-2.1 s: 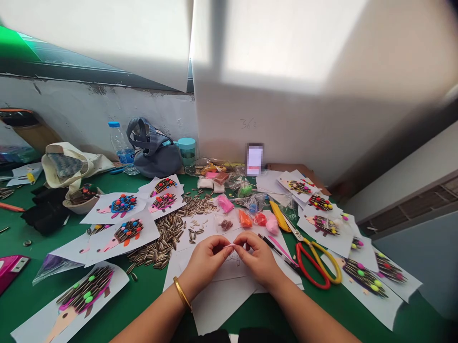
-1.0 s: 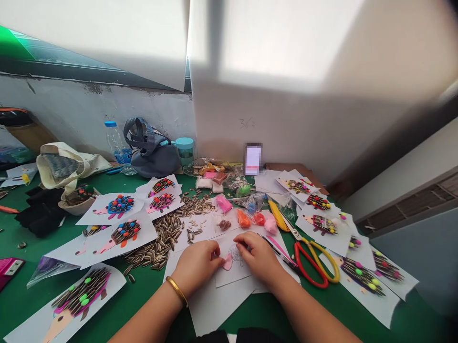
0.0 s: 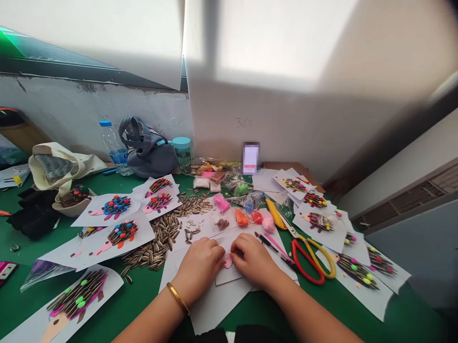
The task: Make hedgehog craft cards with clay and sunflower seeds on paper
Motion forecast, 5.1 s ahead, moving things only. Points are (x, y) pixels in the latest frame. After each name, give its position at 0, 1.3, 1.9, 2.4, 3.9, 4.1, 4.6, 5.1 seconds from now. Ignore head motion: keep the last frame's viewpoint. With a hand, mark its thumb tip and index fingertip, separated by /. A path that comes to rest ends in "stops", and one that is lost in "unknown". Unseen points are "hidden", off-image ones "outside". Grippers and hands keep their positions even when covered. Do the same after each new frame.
left hand: (223, 259)/(224, 260) (224, 262)/(228, 250) (227, 261)/(229, 254) (227, 263)/(229, 254) (228, 263)/(232, 254) (227, 262)/(231, 256) stops
right hand: (234, 254)/(233, 254) (243, 249)/(234, 244) (246, 267)/(232, 258) (245, 266)/(231, 253) (247, 266)/(231, 256) (244, 268)/(230, 257) (245, 266)/(230, 253) (245, 264)/(230, 249)

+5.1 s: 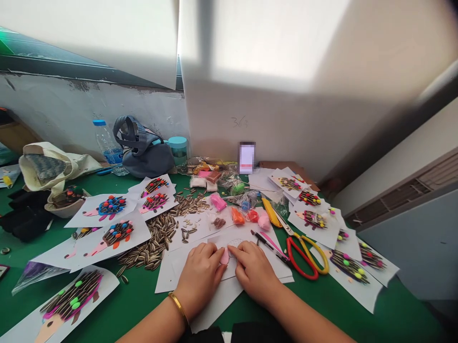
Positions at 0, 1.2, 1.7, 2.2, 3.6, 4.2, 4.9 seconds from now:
right hand: (240, 262)/(226, 247) (240, 263)/(225, 249) (243, 265)/(226, 256) (243, 265)/(226, 257) (238, 269)/(224, 253) (235, 270)/(221, 259) (242, 265)/(225, 258)

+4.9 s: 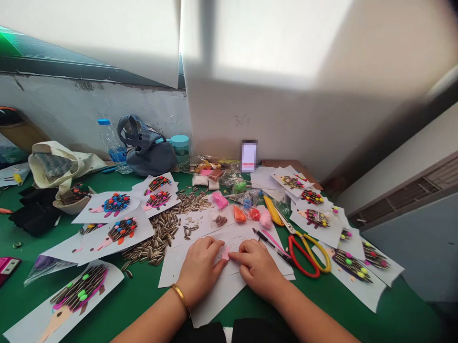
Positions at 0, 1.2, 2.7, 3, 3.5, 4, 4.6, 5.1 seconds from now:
white card with hedgehog outline: (235, 248) (235, 248) (235, 248) (235, 248) (234, 255) (232, 256) (227, 257) (227, 256)
pink clay sculpting tool: (273, 240) (274, 232) (236, 258) (236, 256) (236, 260) (233, 259) stops
left hand: (225, 257)/(225, 246) (222, 272)/(223, 247) (222, 272)/(223, 244) (222, 274)/(222, 247) (226, 261)/(225, 262) (215, 250)/(218, 251) (212, 250)/(219, 245) (208, 250)/(212, 250)
right hand: (244, 262)/(227, 255) (281, 235)/(279, 238) (239, 255)/(239, 256) (243, 252)/(243, 254) (241, 255)/(240, 259) (243, 251)/(240, 253) (235, 258)/(233, 260) (236, 256)/(234, 259)

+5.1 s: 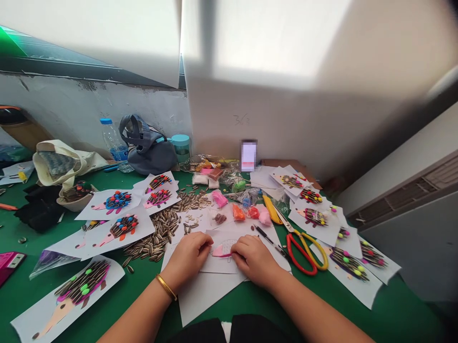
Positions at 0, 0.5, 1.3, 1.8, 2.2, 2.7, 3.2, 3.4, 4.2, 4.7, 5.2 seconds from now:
pink clay sculpting tool: (228, 255) (233, 248) (233, 247) (233, 248) (234, 248) (233, 248) (233, 248) (234, 247) stops
left hand: (207, 247)/(211, 247) (208, 242)/(211, 245) (210, 248)/(213, 249) (212, 255)/(217, 255) (208, 254)/(216, 248) (203, 240)/(203, 244) (203, 241)/(205, 228) (205, 245)/(210, 233) (213, 249)/(218, 247) (215, 253)/(224, 247) (216, 257)/(225, 246)
right hand: (235, 253)/(232, 256) (240, 247)/(237, 249) (240, 245)/(236, 247) stops

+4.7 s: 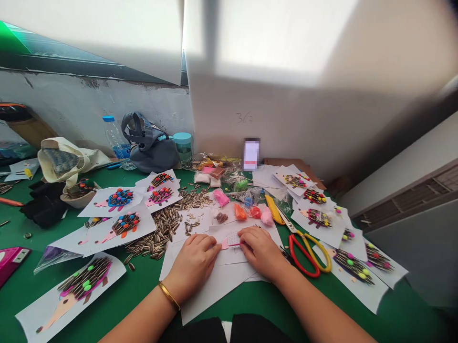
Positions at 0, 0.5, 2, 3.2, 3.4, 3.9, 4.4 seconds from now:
pink clay sculpting tool: (237, 244) (237, 244) (235, 247) (227, 249) (233, 245) (224, 253) (223, 252)
left hand: (216, 252)/(225, 246) (217, 256)/(226, 245) (221, 258)/(223, 240) (215, 262)/(220, 249) stops
right hand: (243, 243)/(240, 246) (243, 243)/(240, 246) (242, 244)/(239, 246) (232, 247)/(234, 252) (238, 244)/(239, 249) (229, 250)/(230, 254) (226, 249)/(229, 255)

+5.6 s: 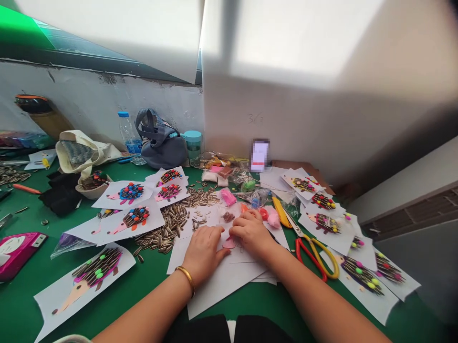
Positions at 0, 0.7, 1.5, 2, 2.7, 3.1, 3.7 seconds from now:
pink clay sculpting tool: (230, 237) (232, 237) (238, 239) (237, 237) (236, 237) (236, 237) (243, 235)
left hand: (228, 249)/(224, 234) (227, 248)/(224, 235) (226, 251)/(226, 245) (226, 254)/(230, 241) (227, 252)/(234, 243) (227, 252)/(235, 243) (227, 253)/(234, 239)
right hand: (233, 232)/(230, 236) (235, 232)/(234, 235) (243, 241)/(243, 242) (242, 239)/(241, 241) (242, 234)/(237, 237) (242, 235)/(237, 237) (248, 236)/(244, 236)

